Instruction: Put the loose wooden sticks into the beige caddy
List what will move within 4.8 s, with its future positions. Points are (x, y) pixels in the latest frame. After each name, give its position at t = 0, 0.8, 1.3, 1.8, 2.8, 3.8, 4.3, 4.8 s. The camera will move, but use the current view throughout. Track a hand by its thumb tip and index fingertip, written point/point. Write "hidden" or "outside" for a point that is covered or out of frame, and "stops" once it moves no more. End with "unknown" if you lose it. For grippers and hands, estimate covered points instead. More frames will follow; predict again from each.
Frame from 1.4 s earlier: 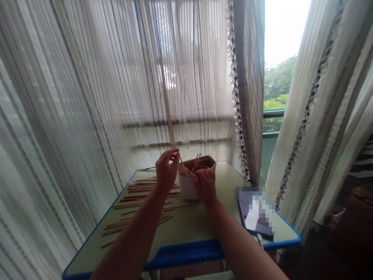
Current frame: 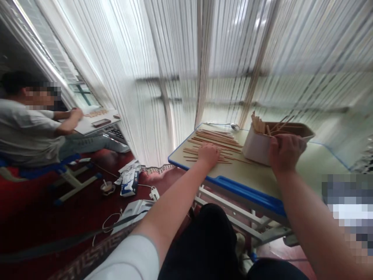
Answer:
thin wooden stick: hidden hidden (227, 152) (237, 127) (261, 119) (262, 124) hidden hidden
left hand: (218, 151)/(217, 149) (220, 152)/(219, 151) (222, 151)/(221, 151) (234, 129)/(236, 126) (257, 113)/(260, 107) (254, 125)/(267, 108) (246, 123)/(250, 109) (247, 156)/(242, 153)

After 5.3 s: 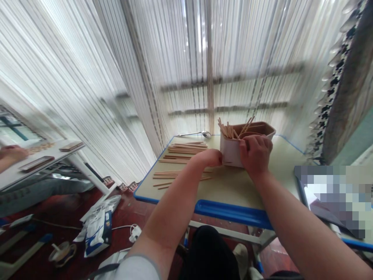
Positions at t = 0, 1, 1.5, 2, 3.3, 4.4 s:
thin wooden stick: (222, 166) (220, 151) (198, 128) (200, 118) (209, 115) (217, 119)
left hand: (220, 165)/(220, 165) (218, 125)/(217, 123) (218, 121)/(217, 120) (222, 125)/(223, 125) (216, 122)/(222, 128) (222, 124)/(219, 110)

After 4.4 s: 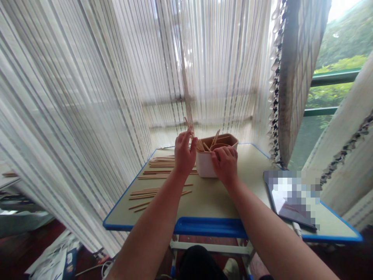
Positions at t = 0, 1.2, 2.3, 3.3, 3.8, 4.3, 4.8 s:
thin wooden stick: (191, 134) (204, 144) (202, 144) (198, 146) hidden hidden hidden
left hand: (196, 139)/(192, 126) (201, 143)/(203, 136) (200, 144)/(199, 134) (197, 145)/(194, 134) (183, 167)/(183, 162) (186, 178)/(184, 173) (189, 173)/(190, 172)

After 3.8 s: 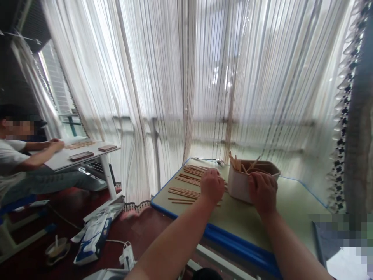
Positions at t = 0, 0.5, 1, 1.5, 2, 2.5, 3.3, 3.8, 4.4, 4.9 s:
thin wooden stick: hidden hidden (217, 182) (215, 177) (226, 191) (220, 175) (218, 151) (230, 161) (238, 163) hidden
left hand: (218, 179)/(219, 175) (218, 190)/(216, 185) (221, 186)/(222, 186) (221, 189)/(223, 190) (224, 190)/(225, 192) (226, 176)/(228, 174) (220, 153)/(220, 153) (233, 164)/(229, 155) (238, 169)/(238, 156) (215, 183)/(215, 183)
right hand: (250, 177)/(250, 174) (250, 177)/(250, 174) (252, 178)/(249, 174) (258, 177)/(256, 174) (258, 177)/(257, 177) (259, 176)/(257, 177) (258, 176)/(257, 177) stops

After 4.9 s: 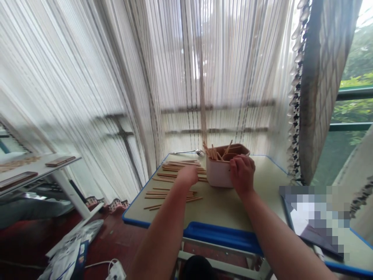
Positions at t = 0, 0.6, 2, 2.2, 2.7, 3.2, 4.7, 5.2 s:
thin wooden stick: hidden hidden (194, 156) (193, 158) (194, 159) (206, 184) (183, 219) (183, 219)
left hand: (195, 177)/(195, 177) (193, 177)/(194, 178) (190, 151)/(191, 145) (185, 151)/(185, 144) (185, 151)/(178, 139) (192, 155)/(193, 142) unknown
right hand: (232, 161)/(231, 162) (227, 158)/(226, 159) (232, 161)/(230, 163) (232, 160)/(230, 162) (232, 161)/(231, 162) (232, 160)/(231, 162) (231, 167)/(230, 159) (231, 177)/(243, 159)

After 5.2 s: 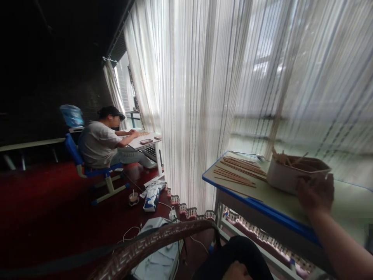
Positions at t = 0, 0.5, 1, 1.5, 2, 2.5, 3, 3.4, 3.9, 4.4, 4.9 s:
thin wooden stick: hidden hidden hidden (275, 196) (292, 153) (290, 152) (293, 128) (288, 123) (270, 143) (285, 154) hidden
right hand: (299, 180)/(318, 170) (323, 188)/(328, 187) (332, 190)/(329, 190) (335, 191)/(318, 193) (329, 188)/(314, 191) (327, 186)/(312, 190) (325, 187)/(311, 191) (325, 186)/(311, 192) (327, 186)/(311, 192) (328, 186)/(310, 192) (323, 185)/(309, 192)

